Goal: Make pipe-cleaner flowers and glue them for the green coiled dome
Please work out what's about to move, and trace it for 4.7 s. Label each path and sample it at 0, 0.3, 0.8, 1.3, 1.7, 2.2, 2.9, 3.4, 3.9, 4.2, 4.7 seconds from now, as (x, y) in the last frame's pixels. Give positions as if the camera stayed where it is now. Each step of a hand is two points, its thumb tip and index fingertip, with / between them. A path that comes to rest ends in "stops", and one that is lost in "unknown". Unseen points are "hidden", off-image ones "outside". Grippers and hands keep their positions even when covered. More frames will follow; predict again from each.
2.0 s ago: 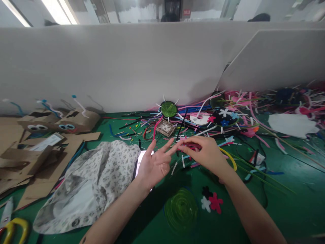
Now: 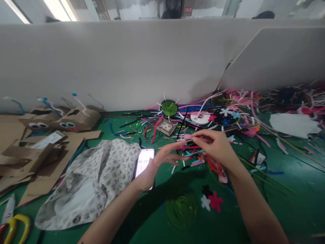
pink pipe-cleaner flower: (187, 137) (191, 130) (175, 142) (171, 147) (172, 151) (173, 148) (170, 150) (169, 149) (166, 145) (168, 144) (171, 151)
left hand: (155, 157)/(184, 143) (155, 155)/(178, 139) (177, 152)/(178, 157) (174, 149)/(171, 162) (175, 154)/(169, 167) (172, 155)/(170, 164) (175, 155)/(174, 164) (175, 151)/(174, 160) (172, 145)/(172, 154) (173, 147)/(172, 154) (176, 154)/(171, 164)
right hand: (193, 138)/(190, 139) (196, 134)/(194, 132) (183, 150)/(178, 150) (179, 155)/(178, 155) (180, 155)/(178, 156) (178, 152)/(176, 153) (181, 154)/(178, 153) (179, 152)/(177, 154) (183, 151)/(172, 150) (178, 156)/(170, 159) (184, 150)/(182, 154)

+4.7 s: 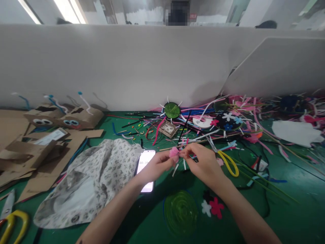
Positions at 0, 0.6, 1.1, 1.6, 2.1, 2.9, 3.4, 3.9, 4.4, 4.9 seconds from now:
pink pipe-cleaner flower: (174, 153) (175, 147) (174, 145) (174, 147) (174, 148) (172, 153) (174, 150) (173, 152) (172, 151) (174, 164)
left hand: (179, 157)/(173, 167) (174, 149)/(176, 159) (175, 149)/(178, 158) (174, 149)/(171, 148) (171, 147)/(172, 150) (169, 151)/(169, 154) (168, 150)/(170, 152) (172, 154)/(172, 156) (174, 154)/(173, 157) (172, 163)/(175, 171)
right hand: (187, 153)/(185, 156) (186, 153)/(184, 156) (176, 150)/(175, 149) (179, 147)/(179, 146) (179, 149)/(180, 145) (178, 154)/(177, 150) (180, 151)/(180, 146) (179, 151)/(179, 146) (177, 155)/(177, 148) (178, 163)/(177, 163)

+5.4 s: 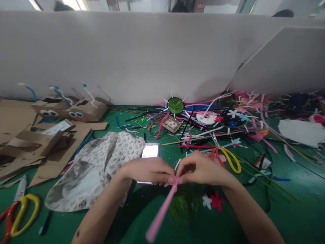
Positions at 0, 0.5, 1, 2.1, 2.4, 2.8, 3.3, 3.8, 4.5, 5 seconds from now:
pink pipe-cleaner flower: (176, 181) (174, 168) (182, 144) (180, 150) (180, 149) (180, 146) (183, 144) (184, 145) (184, 163) (182, 143)
left hand: (176, 183)/(169, 193) (174, 166)/(168, 173) (178, 150)/(178, 143) (182, 157)/(184, 149) (183, 155)/(181, 148) (178, 143)/(175, 145) (182, 147)/(178, 148) (180, 152)/(180, 153) (180, 151)/(174, 161) (184, 149)/(187, 161)
right hand: (177, 185)/(176, 182) (174, 169)/(177, 162) (185, 143)/(182, 136) (183, 148)/(182, 142) (184, 146)/(183, 142) (184, 145)/(184, 142) (185, 142)/(187, 138) (184, 145)/(190, 140) (184, 164)/(194, 152) (186, 142)/(199, 150)

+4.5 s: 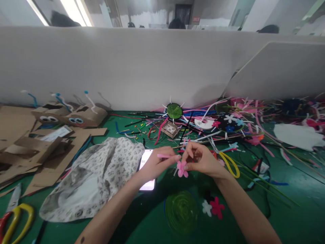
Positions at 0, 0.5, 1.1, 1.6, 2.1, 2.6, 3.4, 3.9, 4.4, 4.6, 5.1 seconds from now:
pink pipe-cleaner flower: (182, 168) (180, 148) (181, 147) (180, 156) (182, 153) (182, 149) (178, 149) (181, 157) (176, 149) (175, 148) (177, 152)
left hand: (179, 156)/(173, 166) (183, 154)/(185, 166) (174, 155)/(170, 162) (171, 152)/(172, 153) (184, 154)/(182, 170) (173, 145)/(172, 151) (176, 149)/(176, 157) (180, 155)/(177, 163) (176, 147)/(175, 154) (175, 148)/(173, 153) (176, 150)/(178, 150)
right hand: (183, 169)/(192, 157) (184, 147)/(197, 154) (184, 148)/(196, 156) (182, 156)/(197, 154) (184, 152)/(202, 156) (185, 148)/(194, 150) (183, 150)/(187, 144) (184, 151)/(179, 147) (183, 152)/(179, 151) (184, 152)/(180, 150) (187, 153)/(185, 155)

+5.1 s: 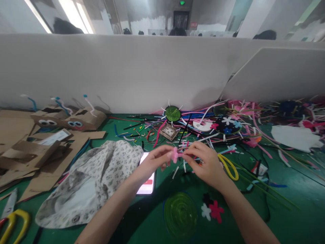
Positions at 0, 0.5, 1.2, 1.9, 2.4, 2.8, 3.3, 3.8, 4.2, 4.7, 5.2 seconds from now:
pink pipe-cleaner flower: (175, 155) (176, 157) (178, 159) (180, 162) (180, 165) (180, 160) (177, 156) (179, 154) (176, 153) (180, 154) (179, 155)
left hand: (174, 153)/(176, 153) (177, 156)/(173, 158) (177, 161)/(179, 157) (182, 163)/(183, 164) (180, 168)/(174, 165) (178, 161)/(180, 158) (177, 157)/(178, 156) (174, 156)/(177, 158) (181, 159)/(181, 162) (177, 156)/(181, 165) (178, 158)/(180, 166)
right hand: (185, 155)/(182, 157) (180, 165)/(184, 172) (182, 167)/(173, 165) (181, 157)/(183, 159) (176, 156)/(180, 156) (176, 152)/(180, 157) (177, 155)/(177, 152) (179, 154)/(181, 150) (178, 151)/(180, 152) (188, 149)/(183, 146) (184, 154)/(184, 149)

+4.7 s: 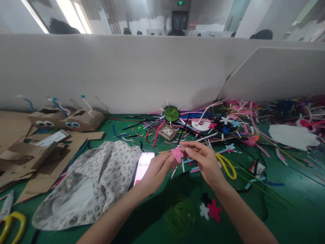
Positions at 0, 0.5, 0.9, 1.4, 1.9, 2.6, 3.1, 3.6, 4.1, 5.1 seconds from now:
pink pipe-cleaner flower: (177, 155) (177, 155) (177, 152) (173, 154) (175, 160) (170, 154) (175, 174) (176, 176) (182, 194) (208, 221)
left hand: (174, 157)/(178, 165) (175, 158)/(178, 166) (179, 161)/(179, 168) (177, 160)/(176, 172) (173, 157)/(171, 165) (166, 157)/(168, 158) (169, 172)/(167, 164) (176, 169)/(175, 186) (180, 189)/(182, 205) (195, 220)/(201, 217)
right hand: (185, 149)/(181, 146) (182, 154)/(181, 149) (180, 152)/(179, 149) (178, 153)/(174, 151) (179, 158)/(175, 154) (176, 163)/(174, 159) (186, 177)/(181, 180) (189, 190)/(183, 189) unknown

